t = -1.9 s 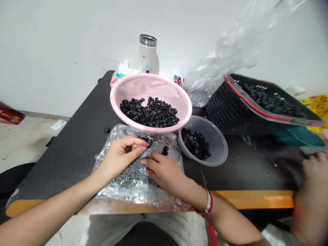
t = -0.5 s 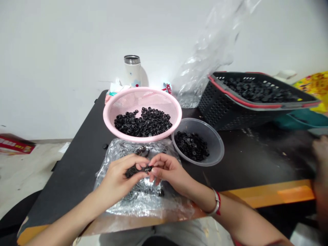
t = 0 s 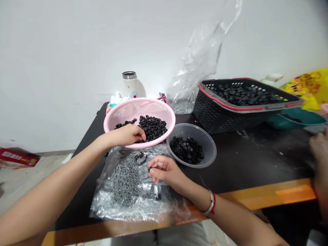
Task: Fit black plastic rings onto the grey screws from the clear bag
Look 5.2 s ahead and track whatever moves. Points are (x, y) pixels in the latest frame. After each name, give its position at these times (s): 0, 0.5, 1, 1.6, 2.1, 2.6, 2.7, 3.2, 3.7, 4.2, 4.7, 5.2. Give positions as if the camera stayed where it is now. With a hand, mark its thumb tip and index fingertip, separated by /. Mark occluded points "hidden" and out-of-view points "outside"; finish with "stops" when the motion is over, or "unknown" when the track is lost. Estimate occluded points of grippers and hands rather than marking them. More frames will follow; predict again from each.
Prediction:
small black plastic cap: (150, 169) (146, 169) (151, 171) (152, 166) (150, 168) (150, 170) (151, 169) (148, 171) (147, 173) (147, 177) hidden hidden
black plastic ring: hidden hidden (141, 165) (146, 164) (147, 167) (148, 168) (148, 167) (146, 170) (146, 172) (147, 176) (147, 182) (156, 163)
left hand: (140, 137)/(145, 141) (138, 138)/(142, 138) (140, 168)/(145, 159) (146, 168)/(146, 161) (148, 171)/(148, 164) (150, 171)/(151, 165) (150, 170)/(150, 164) (148, 175)/(149, 167) (147, 175)/(147, 171) (145, 180)/(152, 167) (144, 184)/(154, 170) (127, 162)/(136, 159)
right hand: (148, 172)/(149, 168) (145, 171)/(147, 166) (150, 174)/(149, 169) (150, 170)/(149, 165) (149, 171)/(149, 166) (147, 172)/(151, 170) (147, 172)/(150, 169) (147, 173)/(149, 170) (146, 175)/(147, 167) (149, 179)/(144, 180) (147, 182)/(144, 186) (158, 165)/(155, 161)

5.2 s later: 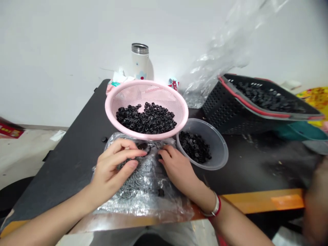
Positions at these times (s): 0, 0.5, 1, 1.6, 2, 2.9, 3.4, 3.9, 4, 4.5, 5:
small black plastic cap: hidden hidden hidden hidden hidden (188, 154) (158, 165) stops
left hand: (135, 157)/(145, 154) (130, 154)/(143, 154) (130, 151)/(140, 151) (137, 154)/(139, 149) (137, 156)/(139, 158) (133, 157)/(137, 159) (132, 153)/(139, 154) (139, 153)/(143, 154) (139, 153)/(143, 155) (141, 159)/(138, 158) (145, 159)/(145, 157)
right hand: (162, 159)/(159, 155) (182, 149)/(173, 142) (243, 102)/(239, 96) (190, 156)/(180, 142) (191, 153)/(184, 153) (189, 154)/(188, 152) (154, 168)/(151, 165) (155, 166)/(154, 163) (155, 167)/(155, 163) stops

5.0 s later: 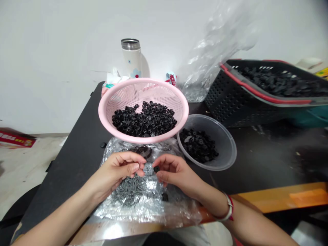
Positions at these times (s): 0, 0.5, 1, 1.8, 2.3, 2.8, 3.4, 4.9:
small black plastic cap: (156, 169) (155, 175) (152, 182) (154, 178) (156, 174) (159, 172) (157, 173) (155, 173)
small grey screw: (142, 166) (147, 177) (149, 181) hidden hidden hidden hidden hidden
black plastic ring: hidden hidden hidden hidden hidden (151, 140) (144, 169) (152, 173)
left hand: (143, 165)/(143, 162) (147, 177)/(143, 175) (150, 180)/(148, 180) (144, 177)/(150, 166) (150, 125)/(151, 124) (150, 142)/(151, 134) (148, 173)/(148, 163) (153, 176)/(156, 168)
right hand: (154, 175)/(153, 167) (150, 184)/(152, 174) (150, 193)/(150, 180) (152, 188)/(151, 177) (153, 183)/(150, 174) (155, 184)/(154, 170) (156, 174)/(155, 170) (152, 178)/(155, 172)

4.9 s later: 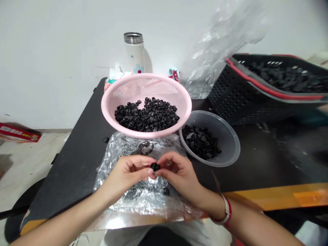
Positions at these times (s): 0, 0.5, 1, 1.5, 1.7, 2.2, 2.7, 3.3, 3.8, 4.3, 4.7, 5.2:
small black plastic cap: (157, 167) (156, 169) (156, 174) (155, 181) (155, 182) (162, 156) (168, 152) stops
black plastic ring: (154, 167) (153, 167) (154, 173) (154, 181) (154, 182) (162, 156) (168, 152) stops
small black plastic cap: hidden hidden hidden hidden hidden hidden hidden hidden (198, 133) (158, 168) (157, 166) (154, 168)
left hand: (155, 170)/(158, 162) (155, 173)/(158, 164) (152, 174)/(159, 165) (155, 181)/(164, 169) (155, 184)/(165, 171) (145, 160)/(149, 150) (144, 163)/(147, 158) (139, 162)/(143, 164) (140, 158)/(143, 161) (139, 156)/(144, 154) (144, 162)/(151, 160) (150, 168)/(154, 164)
right hand: (154, 172)/(157, 166) (155, 172)/(156, 168) (156, 175)/(151, 176) (155, 184)/(152, 186) (154, 184)/(152, 186) (166, 160)/(154, 153) (183, 151)/(171, 142) (195, 146)/(191, 141) (199, 135)/(197, 133) (163, 170)/(155, 169) (154, 171)/(156, 166) (152, 174)/(154, 167)

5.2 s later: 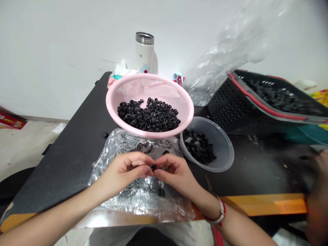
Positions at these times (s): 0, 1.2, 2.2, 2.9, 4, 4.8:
small black plastic cap: (154, 167) (152, 174) (156, 168) (160, 167) (159, 168) (159, 169)
black plastic ring: hidden hidden hidden (151, 133) (152, 169) (156, 167)
left hand: (150, 167)/(154, 164) (146, 167)/(154, 164) (142, 133)/(144, 124) (153, 136)/(154, 130) (151, 171)/(153, 164) (154, 170)/(160, 163)
right hand: (152, 174)/(153, 167) (152, 179)/(151, 171) (156, 175)/(156, 167) (161, 173)/(159, 165) (158, 172)/(157, 167) (163, 171)/(161, 170)

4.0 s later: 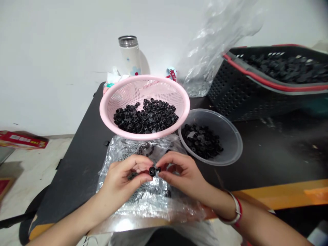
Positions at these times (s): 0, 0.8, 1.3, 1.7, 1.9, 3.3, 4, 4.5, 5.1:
small black plastic cap: (158, 169) (158, 171) (155, 174) (156, 177) (156, 178) (162, 163) (169, 161) stops
black plastic ring: (152, 171) (155, 169) (153, 172) (154, 177) (155, 178) (162, 163) (169, 161) stops
left hand: (151, 174)/(151, 166) (153, 172)/(159, 164) (155, 176)/(157, 169) (158, 178)/(158, 172) (160, 182)/(158, 174) (151, 166)/(156, 155) (145, 169)/(149, 170) (146, 171)/(148, 175) (146, 169)/(146, 174)
right hand: (156, 174)/(155, 169) (161, 173)/(158, 172) (156, 177)/(156, 172) (156, 185)/(157, 168) (154, 184)/(153, 179) (165, 168)/(155, 163) (197, 139)/(193, 132) (201, 147)/(196, 149) (194, 136)/(193, 138)

